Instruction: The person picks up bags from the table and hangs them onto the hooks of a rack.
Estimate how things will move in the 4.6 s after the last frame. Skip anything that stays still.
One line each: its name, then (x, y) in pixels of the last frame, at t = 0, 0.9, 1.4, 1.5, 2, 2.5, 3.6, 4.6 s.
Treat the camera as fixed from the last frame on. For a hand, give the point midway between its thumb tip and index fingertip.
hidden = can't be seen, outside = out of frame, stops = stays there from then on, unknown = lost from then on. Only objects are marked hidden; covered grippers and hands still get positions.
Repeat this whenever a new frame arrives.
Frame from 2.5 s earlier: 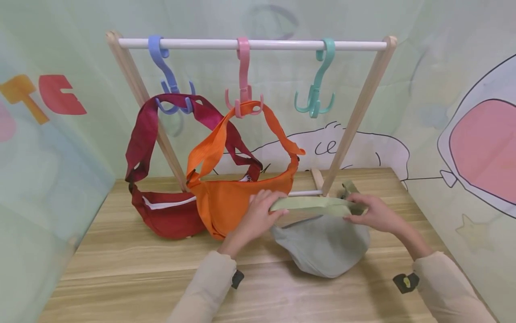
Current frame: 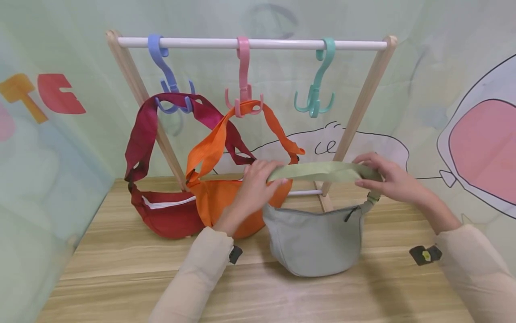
gray-green crossbody bag: (314, 239) (308, 234) (304, 229) (303, 228) (303, 227) (301, 217) (303, 203) (305, 194)
left hand: (277, 173) (275, 160) (275, 155) (275, 154) (278, 153) (279, 145) (283, 129) (286, 120)
right hand: (344, 174) (348, 161) (348, 156) (348, 155) (348, 148) (350, 140) (353, 116) (355, 103)

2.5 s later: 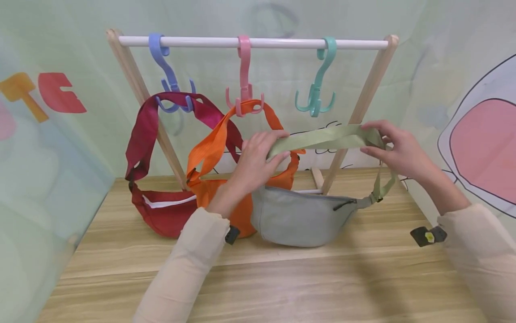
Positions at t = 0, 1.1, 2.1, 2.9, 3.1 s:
gray-green crossbody bag: (302, 216) (304, 202) (306, 193) (306, 189) (307, 185)
left hand: (279, 145) (284, 128) (287, 119) (289, 108) (291, 105)
right hand: (351, 139) (353, 116) (356, 102) (358, 93) (361, 89)

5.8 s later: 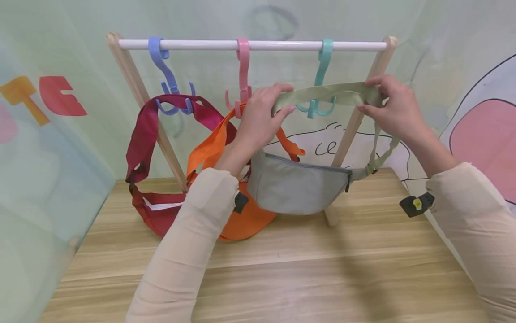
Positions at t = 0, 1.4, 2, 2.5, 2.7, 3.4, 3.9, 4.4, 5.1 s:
gray-green crossbody bag: (299, 184) (300, 190) (299, 189) (300, 191) (300, 191) (301, 192) (301, 193) stops
left hand: (285, 100) (283, 108) (283, 110) (284, 114) (284, 114) (284, 116) (284, 118) (286, 121) (285, 124)
right hand: (351, 97) (350, 103) (349, 107) (349, 108) (349, 109) (347, 111) (347, 114) (347, 117) (346, 119)

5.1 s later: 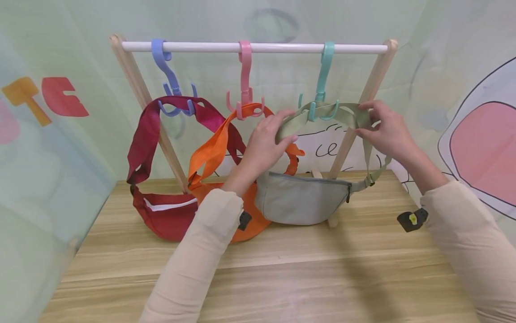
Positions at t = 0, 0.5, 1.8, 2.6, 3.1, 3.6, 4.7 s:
left hand: (286, 126) (286, 128) (279, 132) (272, 136) (267, 138) (262, 142) (254, 155)
right hand: (347, 121) (347, 123) (347, 125) (348, 129) (347, 133) (348, 138) (345, 154)

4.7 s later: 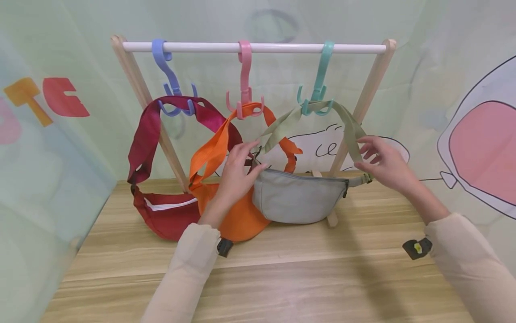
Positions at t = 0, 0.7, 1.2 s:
left hand: (254, 154) (250, 164) (247, 172)
right hand: (345, 153) (346, 157) (345, 164)

